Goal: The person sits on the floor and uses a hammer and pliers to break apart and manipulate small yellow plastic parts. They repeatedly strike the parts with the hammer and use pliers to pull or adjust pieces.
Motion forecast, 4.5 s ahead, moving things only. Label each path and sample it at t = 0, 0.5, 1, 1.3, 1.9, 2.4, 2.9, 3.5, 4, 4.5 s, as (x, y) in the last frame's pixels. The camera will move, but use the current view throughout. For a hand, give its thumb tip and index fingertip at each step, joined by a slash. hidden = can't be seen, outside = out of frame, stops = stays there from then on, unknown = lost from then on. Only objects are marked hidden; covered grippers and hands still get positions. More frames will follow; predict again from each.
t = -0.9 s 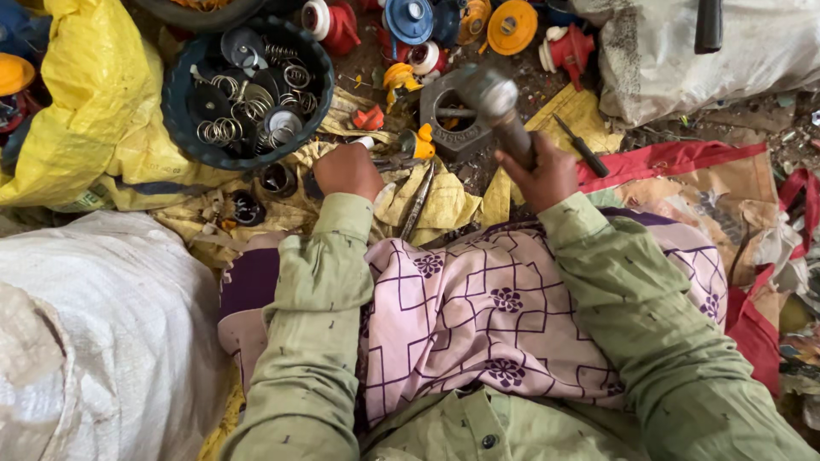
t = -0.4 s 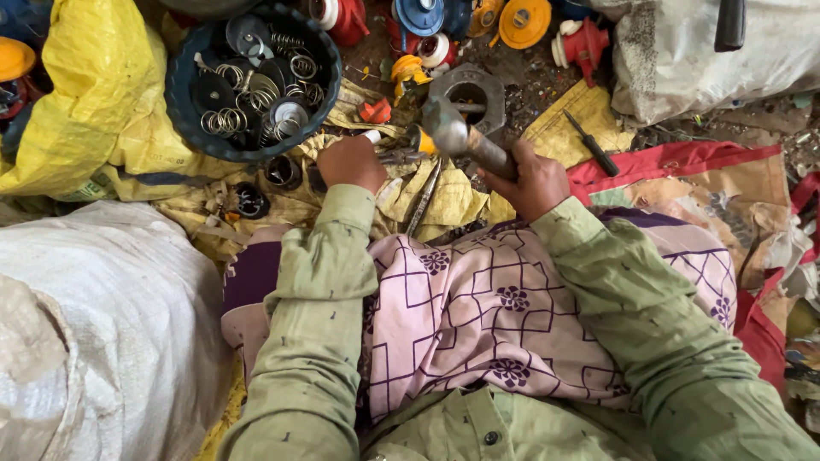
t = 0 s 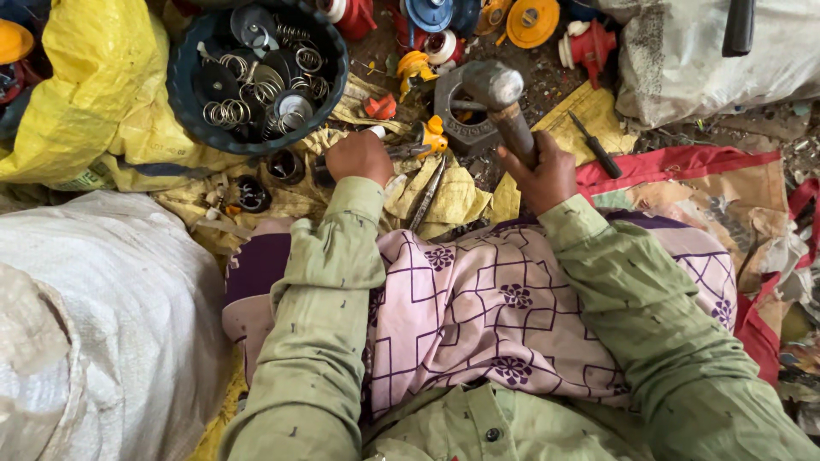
metal hammer with wooden handle: (502, 105) (457, 169) (520, 91) (560, 74) (492, 126) (477, 131) (460, 150) (565, 87) (542, 122) (531, 121)
metal pliers: (398, 151) (399, 153) (394, 142) (410, 156) (411, 148) (410, 145) (406, 152) (398, 160) (391, 171) hidden
yellow plastic tap part: (433, 136) (432, 133) (430, 130) (454, 148) (450, 147) (445, 147) (439, 159) (433, 162) (413, 181) (421, 184)
left hand: (373, 155)/(373, 155) (379, 154)/(374, 154) (382, 155)/(365, 151) (405, 169)/(377, 158) (402, 164)/(375, 149) (393, 152)/(376, 141) (391, 151)/(378, 142) (390, 175)/(364, 157) (378, 178)/(361, 163) (384, 151)/(380, 150)
right hand: (500, 154)/(524, 148) (474, 191)/(492, 163) (513, 142)/(540, 144) (539, 126)/(555, 131) (500, 165)/(529, 155) (484, 168)/(513, 156) (479, 181)/(505, 164) (564, 133)/(593, 134) (483, 148)/(488, 112) (455, 107)/(469, 96)

